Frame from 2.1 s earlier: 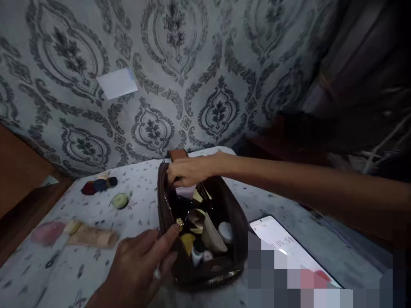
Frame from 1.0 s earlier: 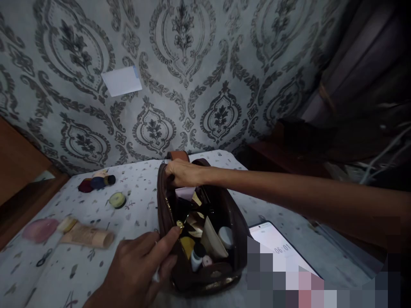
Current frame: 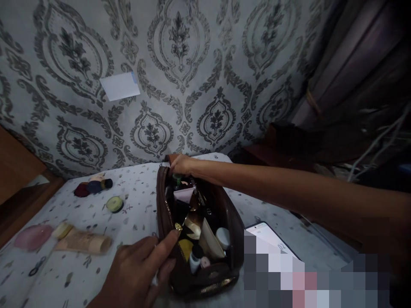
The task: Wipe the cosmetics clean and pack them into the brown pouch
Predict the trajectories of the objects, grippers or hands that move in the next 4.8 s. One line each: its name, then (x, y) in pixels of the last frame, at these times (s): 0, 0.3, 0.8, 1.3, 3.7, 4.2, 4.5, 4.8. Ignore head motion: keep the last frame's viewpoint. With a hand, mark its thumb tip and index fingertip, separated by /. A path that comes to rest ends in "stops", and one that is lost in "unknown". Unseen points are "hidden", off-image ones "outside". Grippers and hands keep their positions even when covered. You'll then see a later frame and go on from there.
makeup brush with pale wooden handle: (98, 176) (98, 176) (98, 176) (98, 176) (98, 176) (75, 194) (66, 192) (78, 217)
white wipe: (155, 279) (155, 279) (155, 279) (155, 278) hidden hidden (35, 209) (24, 248)
left hand: (166, 256)/(178, 232) (164, 255)/(178, 233) (167, 254)/(178, 233) (165, 255)/(178, 231) (82, 188)/(81, 185) (64, 201)/(68, 198) (41, 212)/(45, 209) (39, 254)/(54, 239)
right hand: (169, 180)/(168, 178) (172, 175)/(171, 178) (177, 191)/(178, 203) unknown

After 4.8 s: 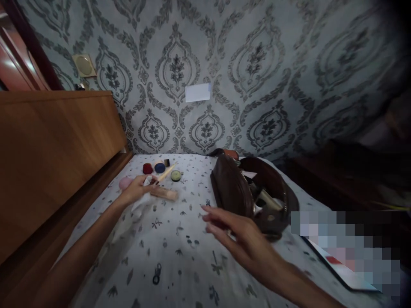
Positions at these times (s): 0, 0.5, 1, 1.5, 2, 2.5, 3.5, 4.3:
makeup brush with pale wooden handle: (164, 175) (178, 237) (183, 240) (180, 237) (185, 231) (185, 236) (184, 244) (184, 217)
white wipe: (148, 181) (155, 210) (171, 240) (163, 233) (168, 230) (178, 222) (168, 257) (172, 240)
left hand: (158, 185)/(158, 182) (164, 212)/(163, 202) (174, 229)/(174, 221) (164, 236)/(163, 229) (169, 216)/(161, 219) (179, 211)/(179, 212) (175, 264)/(175, 247) (173, 220)/(173, 222)
right hand: (212, 225)/(204, 209) (190, 239)/(187, 244) (189, 252)/(187, 249) (190, 252)/(189, 250) (194, 244)/(188, 243) (191, 250)/(184, 247) (200, 234)/(197, 232) (200, 237)/(198, 241)

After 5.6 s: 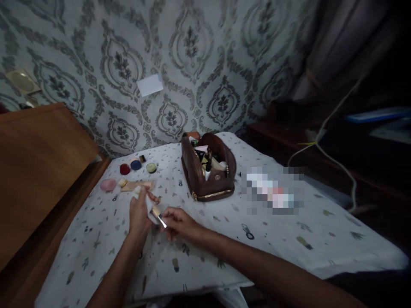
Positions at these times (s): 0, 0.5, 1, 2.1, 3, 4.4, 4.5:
makeup brush with pale wooden handle: (157, 214) (179, 195) (237, 146) hidden (201, 144) hidden hidden
white wipe: (145, 199) (171, 199) (195, 187) (200, 190) (195, 186) (141, 169) (133, 162)
left hand: (148, 184)/(150, 188) (187, 199)/(182, 197) (204, 186)/(205, 179) (198, 185)/(207, 175) (199, 180)/(188, 166) (142, 170)/(142, 167) (135, 164)/(135, 161)
right hand: (159, 220)/(163, 222) (193, 204)/(189, 195) (250, 131)/(246, 137) (200, 145)/(198, 149) (204, 143)/(204, 149) (182, 205)/(178, 213) (177, 209)/(172, 215)

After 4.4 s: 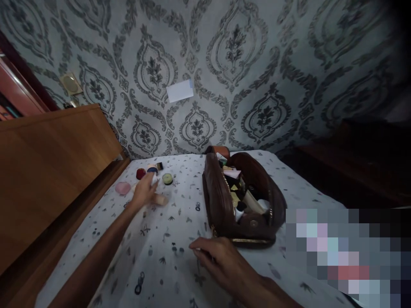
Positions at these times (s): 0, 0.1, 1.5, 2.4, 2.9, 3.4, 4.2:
red jar with gold lid: (141, 174) (141, 174) (141, 175) (159, 229) (169, 231) (164, 228) (162, 231)
white wipe: (155, 180) (148, 170) hidden (141, 232) (165, 226) (154, 234) (150, 234)
left hand: (156, 182)/(157, 178) (150, 172)/(150, 169) (144, 176)/(143, 170) (144, 234)/(150, 224) (166, 215)/(170, 210) (154, 224)/(159, 213) (156, 239)/(155, 217)
right hand: (195, 248)/(188, 256) (189, 250)/(181, 255) (185, 249)/(181, 254) (165, 247)/(164, 227) (157, 238)/(162, 227) (157, 238)/(159, 224) (161, 242)/(159, 230)

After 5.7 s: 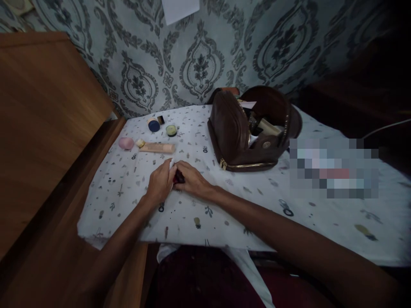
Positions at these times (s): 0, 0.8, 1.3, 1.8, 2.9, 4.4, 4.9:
red jar with gold lid: (179, 177) (175, 175) (174, 177) (174, 165) (171, 171) (180, 158) (301, 82)
white wipe: (172, 168) (162, 180) (169, 161) (163, 155) (154, 153) (171, 165) (239, 118)
left hand: (174, 165)/(175, 161) (156, 185)/(165, 172) (171, 163)/(168, 169) (159, 153)/(169, 155) (156, 159)/(159, 152) (171, 150)/(180, 150) (243, 115)/(237, 120)
right hand: (174, 184)/(171, 175) (172, 185)/(168, 167) (173, 186)/(172, 173) (170, 176)/(175, 157) (171, 170)/(172, 166) (172, 168)/(180, 152) (291, 89)/(302, 67)

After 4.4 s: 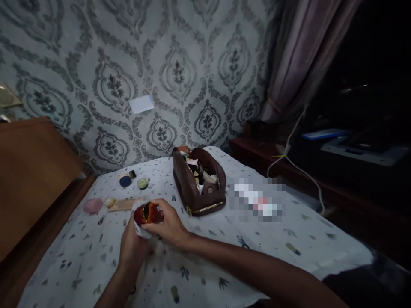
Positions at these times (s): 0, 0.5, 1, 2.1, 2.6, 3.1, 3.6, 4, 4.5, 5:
red jar with gold lid: (147, 215) (208, 157) (199, 151) hidden hidden hidden (191, 159) (191, 159) (191, 159) hidden
white wipe: (139, 224) (184, 178) (192, 168) (188, 155) (186, 155) (186, 154) (186, 152) (179, 144) (156, 173) (150, 189)
left hand: (138, 209)/(147, 207) (185, 176)/(183, 179) (189, 166)/(193, 165) (186, 153)/(191, 154) (185, 153)/(189, 155) (184, 152)/(186, 154) (186, 152)/(189, 153) (180, 141)/(178, 142) (161, 170)/(158, 171) (154, 186)/(151, 189)
right hand: (139, 229)/(146, 209) (203, 163)/(206, 151) (204, 158)/(202, 151) (202, 168)/(191, 163) (198, 168)/(193, 163) (197, 162)/(193, 163) (200, 148)/(196, 150) (199, 162)/(192, 156) (195, 162)/(191, 157) (191, 156)/(185, 157)

